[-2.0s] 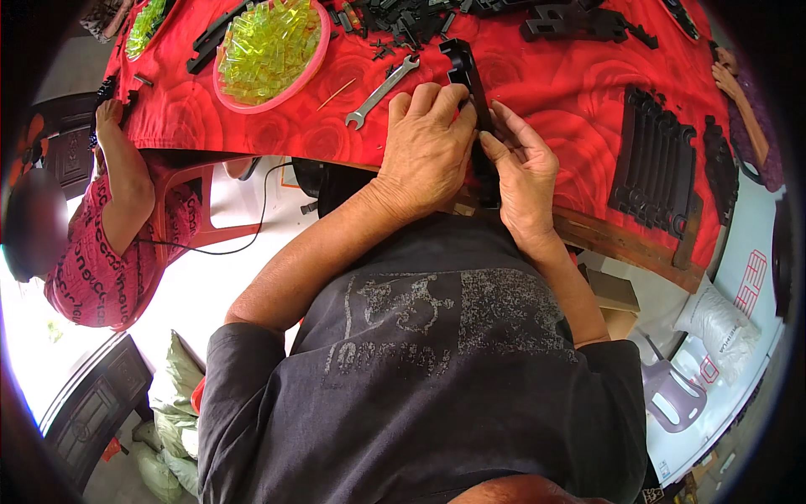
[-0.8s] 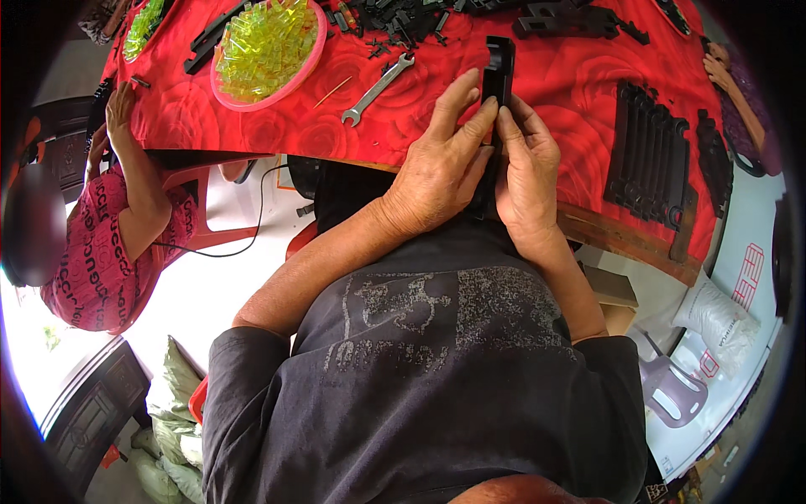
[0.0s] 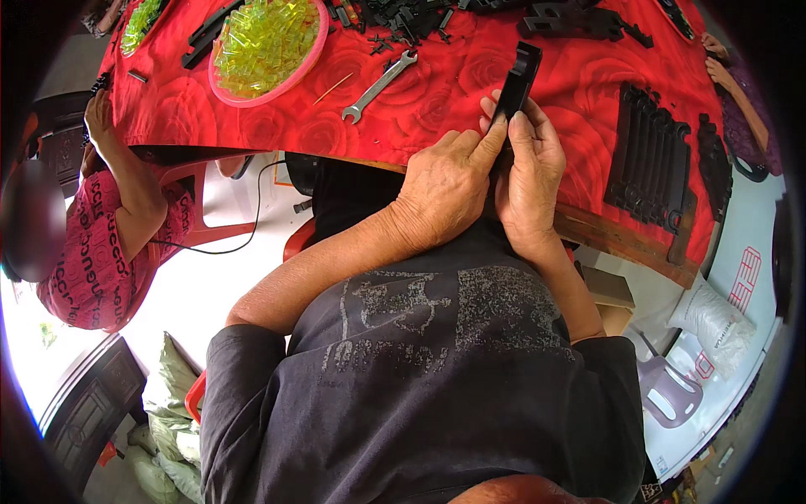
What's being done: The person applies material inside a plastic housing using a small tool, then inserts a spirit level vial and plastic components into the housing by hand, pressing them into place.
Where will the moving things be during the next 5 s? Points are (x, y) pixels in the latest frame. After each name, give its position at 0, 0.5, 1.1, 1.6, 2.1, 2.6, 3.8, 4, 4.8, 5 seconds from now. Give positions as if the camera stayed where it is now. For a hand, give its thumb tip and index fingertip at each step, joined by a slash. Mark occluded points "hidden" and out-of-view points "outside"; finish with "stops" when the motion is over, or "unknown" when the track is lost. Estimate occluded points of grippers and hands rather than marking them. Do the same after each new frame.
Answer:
long black plastic level housing: (506, 116) (507, 119) (507, 123) (502, 126) (504, 125) (510, 126) (520, 127) stops
left hand: (477, 171)/(501, 117) (477, 171)/(505, 121) (483, 175)/(501, 139) (481, 176)/(497, 148) (486, 167)/(500, 138) (491, 169)/(504, 138) (501, 179)/(517, 124) (502, 179)/(519, 123) (497, 175)/(519, 115) (498, 154)/(513, 108)
right hand: (517, 112)/(511, 93) (517, 115)/(516, 95) (523, 110)/(518, 95) (519, 113)/(513, 100) (519, 112)/(513, 98) (537, 111)/(518, 98) (553, 107)/(522, 101) (552, 110)/(520, 103) (547, 111)/(512, 108) (541, 114)/(512, 111)

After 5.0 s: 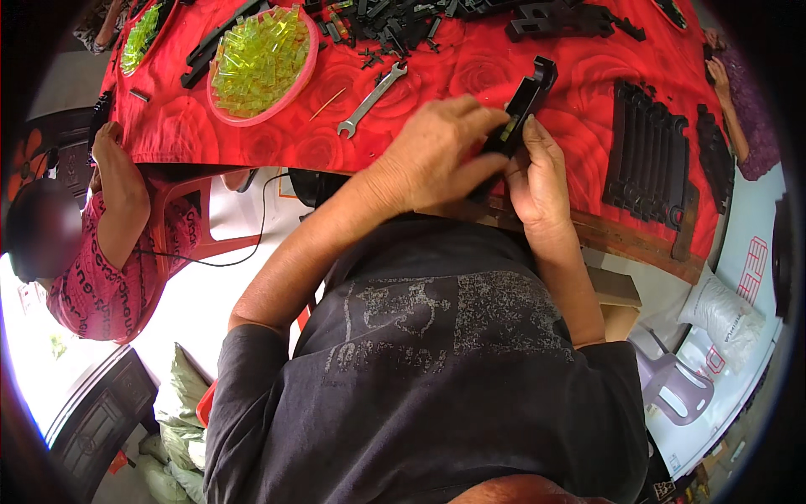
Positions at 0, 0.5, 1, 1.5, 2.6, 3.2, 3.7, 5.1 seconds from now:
long black plastic level housing: (511, 127) (508, 127) (508, 126) hidden hidden (513, 130) (501, 124) (488, 124)
small black plastic clip: hidden hidden hidden hidden (432, 76) (415, 55) (455, 92) (476, 146)
thin black plastic strip with sprue: hidden hidden hidden hidden (453, 83) (444, 67) (470, 121) (501, 163)
left hand: (492, 160)/(504, 113) (418, 44)/(406, 37) (416, 41)/(405, 37) (413, 39)/(400, 37) (424, 89)/(419, 89) (410, 68)/(411, 68) (435, 100)/(440, 97) (459, 155)/(459, 145)

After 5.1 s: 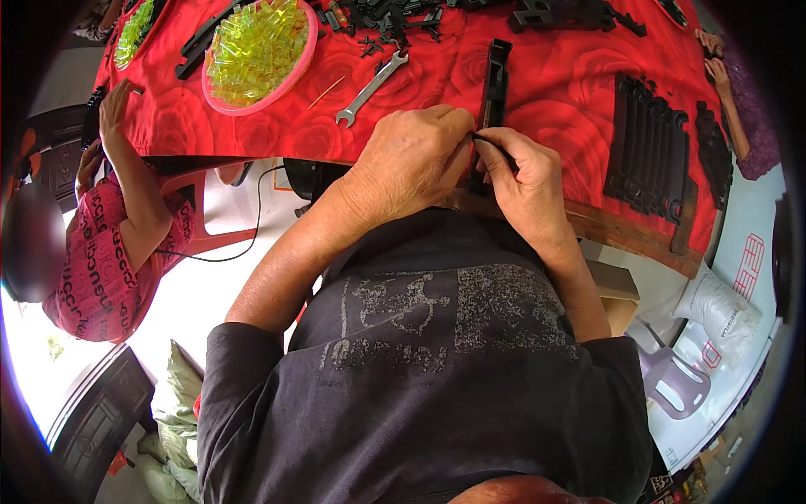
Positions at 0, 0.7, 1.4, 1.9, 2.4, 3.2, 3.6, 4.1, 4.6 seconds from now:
long black plastic level housing: (491, 113) (491, 113) (491, 113) (491, 113) (482, 115) (493, 124) (488, 153) (479, 159) (479, 163)
small black plastic clip: (479, 136) (482, 154) (527, 104) (488, 133) (493, 174) hidden hidden hidden hidden
thin black plastic strip with sprue: (504, 154) (464, 119) (422, 87) (405, 90) stops
left hand: (461, 145)/(462, 135) (466, 161)/(457, 160) (435, 85)/(435, 67) (467, 132)/(464, 125) (477, 167)/(474, 156) (482, 178)/(484, 162) (479, 199)/(481, 185) (476, 214)/(478, 205) (476, 215)/(481, 207)
right hand: (477, 145)/(478, 138) (492, 158)/(489, 144) (531, 111)/(510, 100) (514, 129)/(496, 123) (513, 118)/(509, 109) (504, 125)/(495, 105) (497, 159)/(492, 128) (487, 191)/(485, 141) (481, 198)/(494, 132)

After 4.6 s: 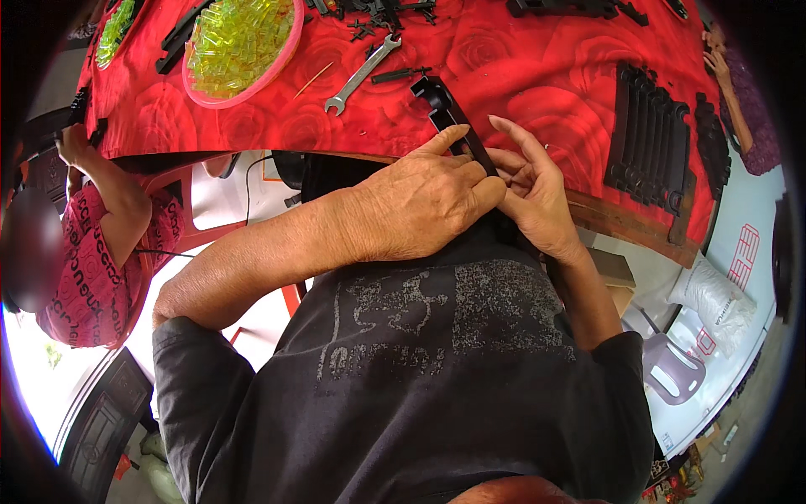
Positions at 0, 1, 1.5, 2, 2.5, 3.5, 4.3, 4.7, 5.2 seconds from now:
long black plastic level housing: (476, 151) (491, 165) (504, 179) (510, 168) (509, 166) (514, 162) (516, 161) stops
left hand: (473, 205)/(478, 197) (442, 131)/(437, 128) (453, 150)/(449, 146) (466, 150)/(460, 143) (476, 143)/(467, 138) (486, 152)/(478, 147) (495, 157)/(481, 151) (503, 160)/(491, 154) (508, 160)/(487, 153)
right hand: (478, 188)/(490, 118) (508, 186)/(493, 133) (530, 193)/(506, 139) (535, 173)/(513, 155) (535, 187)/(514, 154) (544, 190)/(524, 148) (546, 189)/(525, 144) (549, 186)/(528, 142) (549, 181)/(529, 140)

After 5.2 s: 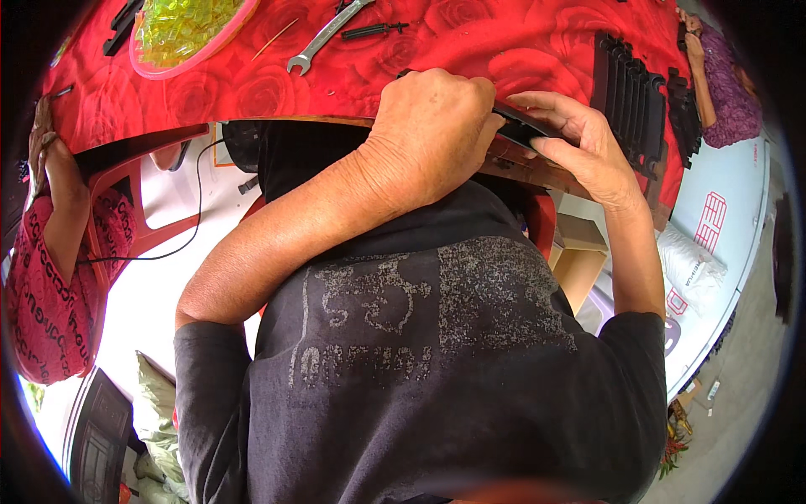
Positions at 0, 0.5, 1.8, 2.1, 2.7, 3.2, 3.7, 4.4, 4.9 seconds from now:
long black plastic level housing: (504, 120) (508, 117) (520, 117) (523, 114) (529, 109) (524, 84) (513, 75) (526, 86) (530, 84)
left hand: (493, 121)/(469, 113) (499, 119)/(464, 109) (512, 117)/(483, 108) (511, 115)/(483, 105) (517, 110)/(490, 100) (522, 94)/(488, 80) (497, 78)/(480, 68) (507, 83)/(502, 75) (513, 82)/(507, 73)
right hand: (534, 143)/(511, 102) (536, 136)/(515, 96) (543, 130)/(525, 102) (547, 130)/(529, 100) (547, 125)/(533, 98) (550, 111)/(540, 82) (530, 97)/(524, 72) (538, 103)/(532, 78) (537, 98)/(533, 77)

